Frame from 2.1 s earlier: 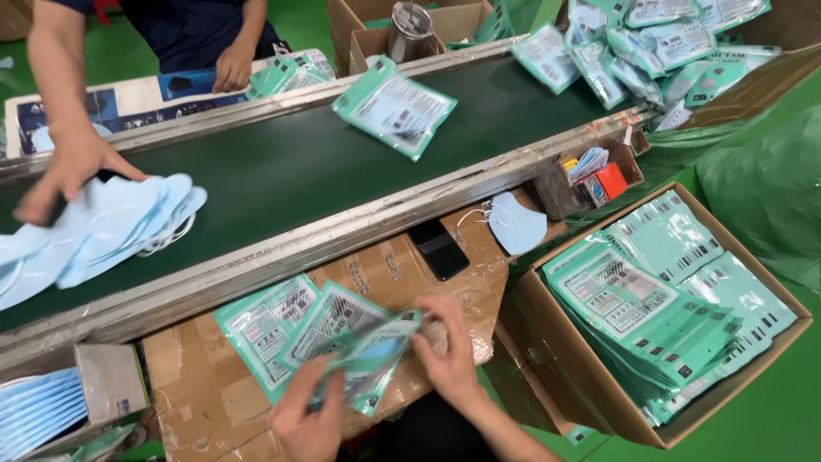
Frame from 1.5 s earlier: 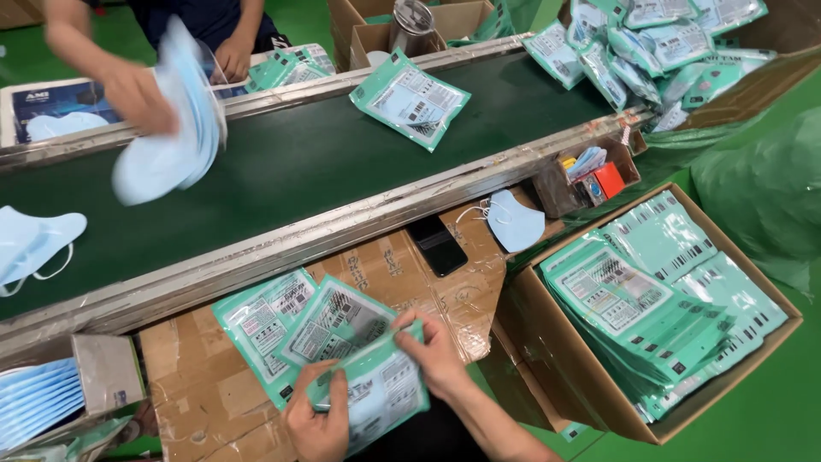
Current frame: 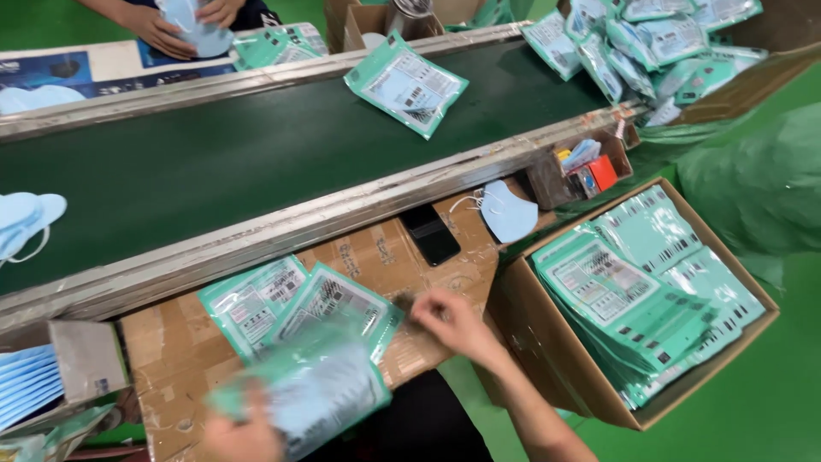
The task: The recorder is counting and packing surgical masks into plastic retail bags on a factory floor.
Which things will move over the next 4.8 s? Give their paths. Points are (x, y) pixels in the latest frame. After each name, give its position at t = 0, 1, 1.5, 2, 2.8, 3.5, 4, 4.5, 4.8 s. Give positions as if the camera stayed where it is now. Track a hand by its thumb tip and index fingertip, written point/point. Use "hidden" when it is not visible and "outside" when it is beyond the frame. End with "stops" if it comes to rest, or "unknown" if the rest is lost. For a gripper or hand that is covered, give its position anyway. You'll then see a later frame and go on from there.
green printed plastic mask bag: (336, 316) (288, 353) (262, 353) (251, 358) (240, 356) stops
stack of light blue masks: hidden hidden hidden outside outside outside (253, 361) (306, 354) (308, 346)
left hand: (259, 379)/(259, 370) (334, 408)/(307, 390) (277, 391)/(234, 383) (271, 389)/(216, 385) (266, 397)/(214, 394) (155, 225)/(110, 193) (351, 343)/(370, 321) (380, 355)/(332, 308) (373, 347)/(356, 317)
right hand: (412, 326)/(409, 323) (366, 320)/(358, 299) (336, 332)/(331, 314) (334, 331)/(328, 314) (334, 333)/(332, 304) (340, 313)/(341, 288) (364, 329)/(358, 279) (375, 343)/(379, 281) (373, 344)/(387, 265)

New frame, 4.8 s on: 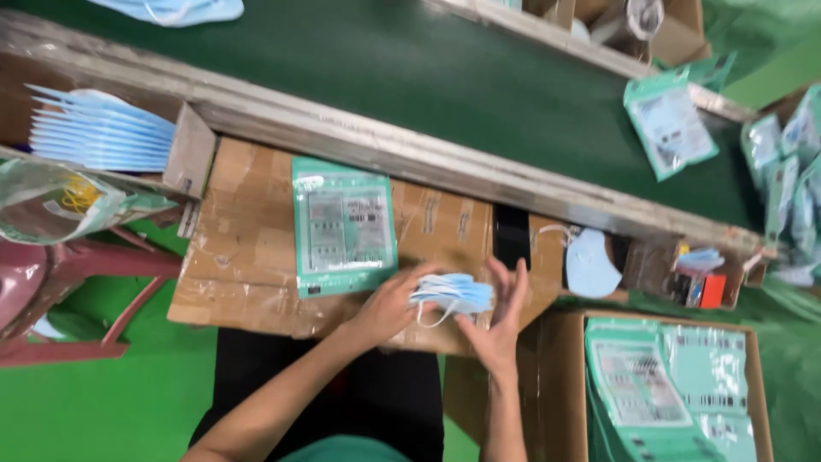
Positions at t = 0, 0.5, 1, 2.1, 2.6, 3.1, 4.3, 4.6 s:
green printed plastic mask bag: (345, 234) (345, 234) (353, 235) (338, 242) (402, 230) (361, 224) (420, 314) (419, 310)
stack of light blue masks: (452, 294) (452, 299) (467, 296) (385, 304) (406, 296) (397, 267) (412, 318) (409, 316)
stack of light blue masks: hidden hidden hidden hidden hidden hidden (336, 88) (313, 69)
left hand: (436, 310)/(440, 275) (440, 325)/(428, 259) (375, 301)/(383, 287) (366, 287)/(367, 281) (371, 283)/(354, 256) (387, 284)/(384, 271) (399, 290)/(396, 283) (409, 297)/(404, 288)
right hand: (450, 313)/(516, 261) (437, 317)/(481, 276) (487, 310)/(497, 292) (413, 293)/(411, 279) (443, 283)/(448, 271) (422, 303)/(414, 292) (462, 293)/(464, 293) (440, 298)/(439, 289)

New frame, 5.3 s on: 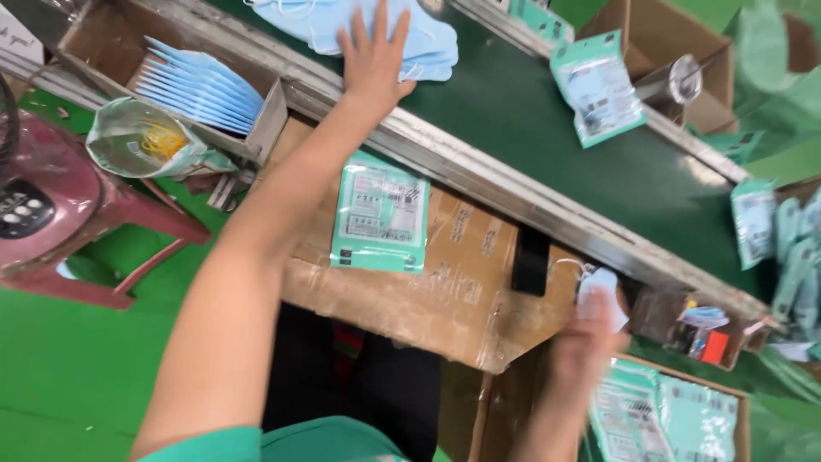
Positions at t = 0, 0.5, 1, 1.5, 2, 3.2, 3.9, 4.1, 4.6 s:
green printed plastic mask bag: (381, 214) (381, 214) (381, 214) (381, 214) (381, 214) (455, 245) (457, 248) (440, 273) (440, 319)
stack of light blue masks: (366, 32) (507, 272) (473, 310) (467, 314) (472, 306) (441, 298) (466, 260) (453, 275) (465, 326)
left hand: (408, 79)/(404, 10) (498, 298)/(515, 295) (450, 335)/(454, 259) (456, 335)/(450, 257) (440, 320)/(449, 279) (414, 284)/(402, 258) (456, 336)/(464, 322) (456, 327)/(463, 319) (421, 294)/(424, 282)
right hand: (627, 324)/(605, 294) (506, 291)/(527, 264) (465, 327)/(512, 290) (456, 327)/(501, 296) (482, 319)/(491, 302) (459, 290)/(465, 281) (470, 301)/(464, 295) (461, 317)/(471, 310) (494, 329)/(495, 323)

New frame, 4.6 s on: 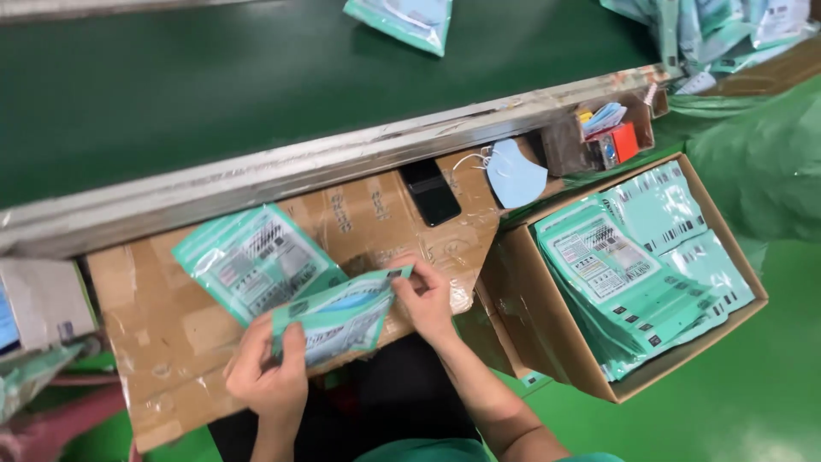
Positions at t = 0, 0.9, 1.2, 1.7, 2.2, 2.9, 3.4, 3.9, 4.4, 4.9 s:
green printed plastic mask bag: (336, 321) (369, 327) (372, 330) (360, 332) (410, 268) hidden hidden hidden hidden hidden
stack of light blue masks: (341, 325) (369, 333) (372, 336) (365, 340) (407, 278) hidden hidden hidden hidden hidden
green retail bag filled with masks: (403, 17) (403, 17) (403, 17) (403, 17) (403, 17) outside (416, 127) hidden hidden hidden
left hand: (293, 324)/(283, 314) (335, 320)/(334, 312) (345, 319)/(345, 317) (346, 316)/(337, 307) (352, 315)/(338, 282) (374, 310)/(375, 297) (369, 309)/(371, 298) (365, 308)/(366, 295) (200, 228)/(180, 204) outside
right hand: (394, 279)/(391, 273) (388, 284)/(391, 282) (382, 294)/(383, 291) (372, 311)/(368, 288) (443, 266)/(437, 247) (440, 36)/(442, 13) (466, 69)/(464, 66) (482, 82)/(482, 72) (364, 247)/(362, 229) (354, 258)/(350, 244)

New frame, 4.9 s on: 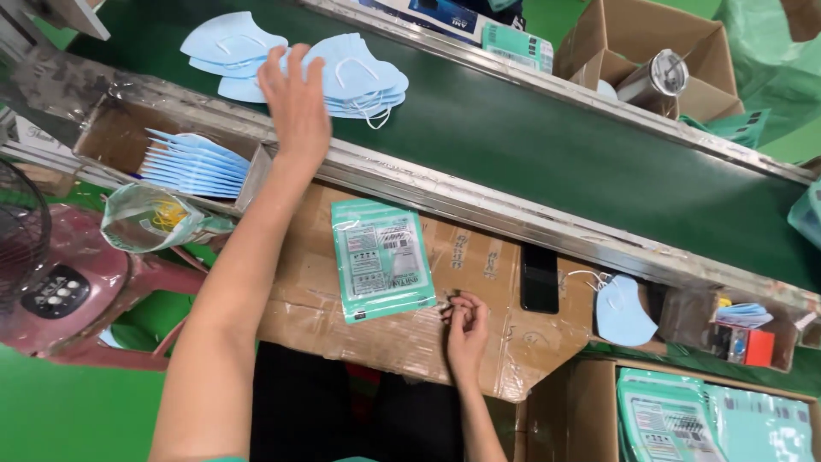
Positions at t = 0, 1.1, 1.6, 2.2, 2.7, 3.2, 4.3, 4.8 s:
stack of light blue masks: (340, 77) (494, 299) (481, 317) (480, 318) (483, 315) (474, 290) (459, 292) (463, 294)
left hand: (312, 98)/(317, 64) (480, 295)/(491, 288) (461, 337)/(469, 294) (468, 358)/(465, 289) (459, 349)/(459, 285) (466, 324)/(461, 300) (419, 282)/(429, 297) (417, 289)/(424, 309)
right hand: (458, 307)/(461, 294) (506, 325)/(576, 291) (466, 341)/(517, 296) (473, 343)/(517, 306) (466, 349)/(506, 310) (501, 334)/(511, 327) (558, 344)/(544, 325) (547, 338)/(530, 321)

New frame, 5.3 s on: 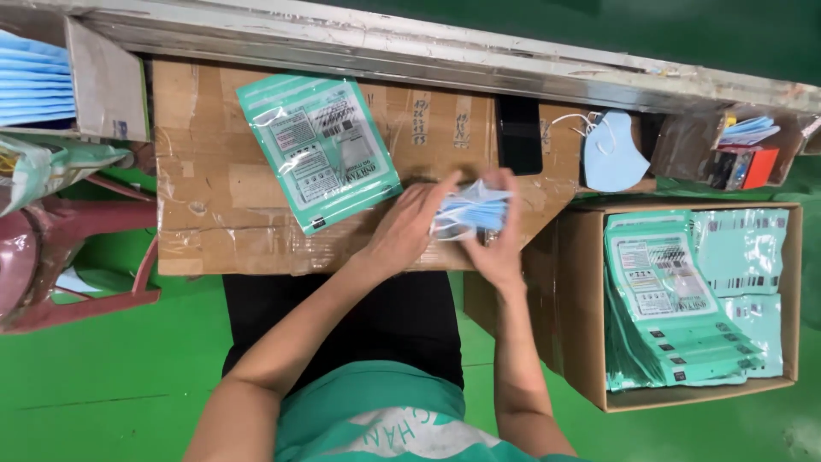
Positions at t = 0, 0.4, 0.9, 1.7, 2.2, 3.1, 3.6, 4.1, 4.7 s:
green printed plastic mask bag: (319, 153) (319, 153) (319, 153) (319, 153) (319, 153) (338, 154) (383, 149) (368, 142) (389, 207)
stack of light blue masks: (471, 212) (470, 217) (444, 177) (460, 182) (462, 210) (392, 217) (417, 208) (416, 173) (408, 212)
left hand: (432, 212)/(456, 178) (443, 223)/(445, 180) (439, 203)/(428, 183) (433, 209)/(438, 188) (441, 219)/(410, 156) (357, 197)/(358, 183) (352, 202)/(313, 173) (388, 196)/(381, 180) (415, 225)/(413, 176)
right hand: (456, 225)/(503, 173) (444, 233)/(498, 179) (476, 217)/(508, 195) (524, 215)/(534, 177) (464, 225)/(466, 204) (404, 205)/(405, 198) (436, 193)/(439, 178) (426, 213)/(415, 205) (439, 226)/(449, 206)

